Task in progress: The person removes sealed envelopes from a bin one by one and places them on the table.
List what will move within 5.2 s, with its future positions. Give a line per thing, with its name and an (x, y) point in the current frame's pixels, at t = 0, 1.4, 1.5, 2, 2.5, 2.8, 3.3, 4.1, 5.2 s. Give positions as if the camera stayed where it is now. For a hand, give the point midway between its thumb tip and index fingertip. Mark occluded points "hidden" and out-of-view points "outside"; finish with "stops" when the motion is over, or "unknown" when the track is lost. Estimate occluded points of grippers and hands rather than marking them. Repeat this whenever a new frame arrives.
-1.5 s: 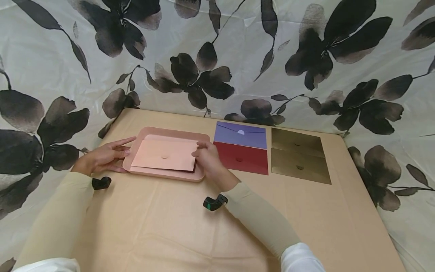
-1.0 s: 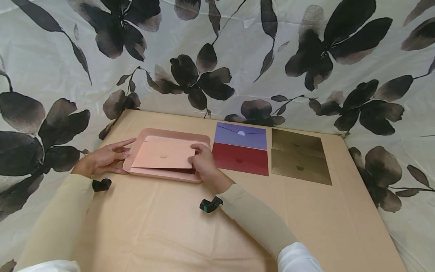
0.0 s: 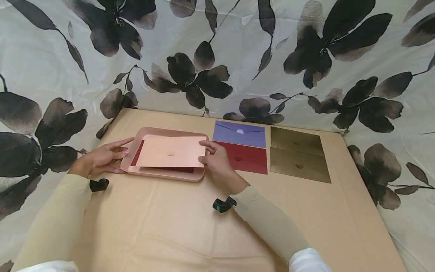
light pink envelope: (173, 151) (190, 150) (192, 150) (197, 152) (203, 153) (207, 154) (212, 156) (223, 158) (237, 161)
right hand: (196, 150) (217, 149) (218, 149) (224, 150) (230, 153) (235, 153) (240, 155) (250, 157) (263, 161)

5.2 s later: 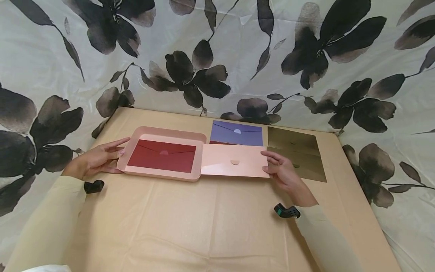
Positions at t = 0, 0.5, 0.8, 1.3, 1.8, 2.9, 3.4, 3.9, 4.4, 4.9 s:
light pink envelope: (235, 161) (242, 165) (247, 166) (257, 167) (265, 167) (287, 170) (294, 172) (300, 172) (302, 174) (301, 178)
right hand: (261, 160) (268, 165) (273, 166) (283, 168) (291, 169) (314, 174) (323, 175) (329, 177) (331, 180) (329, 182)

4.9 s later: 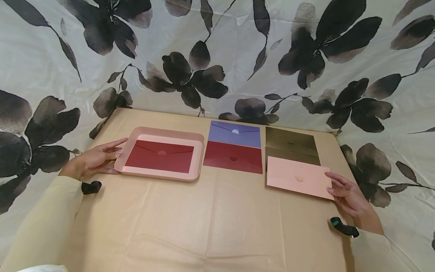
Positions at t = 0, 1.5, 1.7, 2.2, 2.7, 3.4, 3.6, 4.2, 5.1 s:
light pink envelope: (299, 178) (299, 188) (299, 190) stops
right hand: (327, 182) (328, 191) (328, 191) (329, 195) (326, 194) stops

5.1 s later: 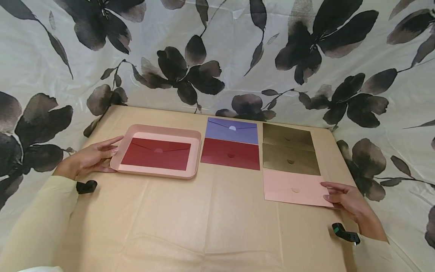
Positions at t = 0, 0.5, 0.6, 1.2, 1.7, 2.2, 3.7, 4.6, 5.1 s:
right hand: (320, 190) (319, 191) (319, 191) (321, 192) (321, 191) (322, 192) (321, 191) (300, 179) (276, 171)

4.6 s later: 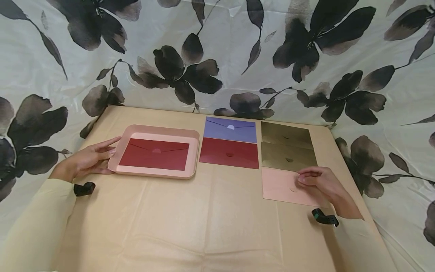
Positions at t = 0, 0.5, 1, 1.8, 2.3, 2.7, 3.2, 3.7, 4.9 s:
right hand: (299, 177) (275, 170) (257, 166) (225, 167) (205, 170) (190, 166) (176, 156) (177, 141) (174, 143)

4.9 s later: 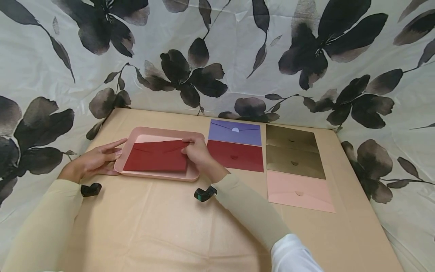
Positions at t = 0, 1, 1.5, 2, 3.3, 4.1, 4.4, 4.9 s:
dark red envelope: (158, 156) (159, 155) (166, 155) (173, 156) (195, 161) (205, 163) (208, 163) (213, 164)
right hand: (179, 146) (178, 151) (185, 150) (194, 151) (218, 156) (228, 158) (231, 159) (235, 160)

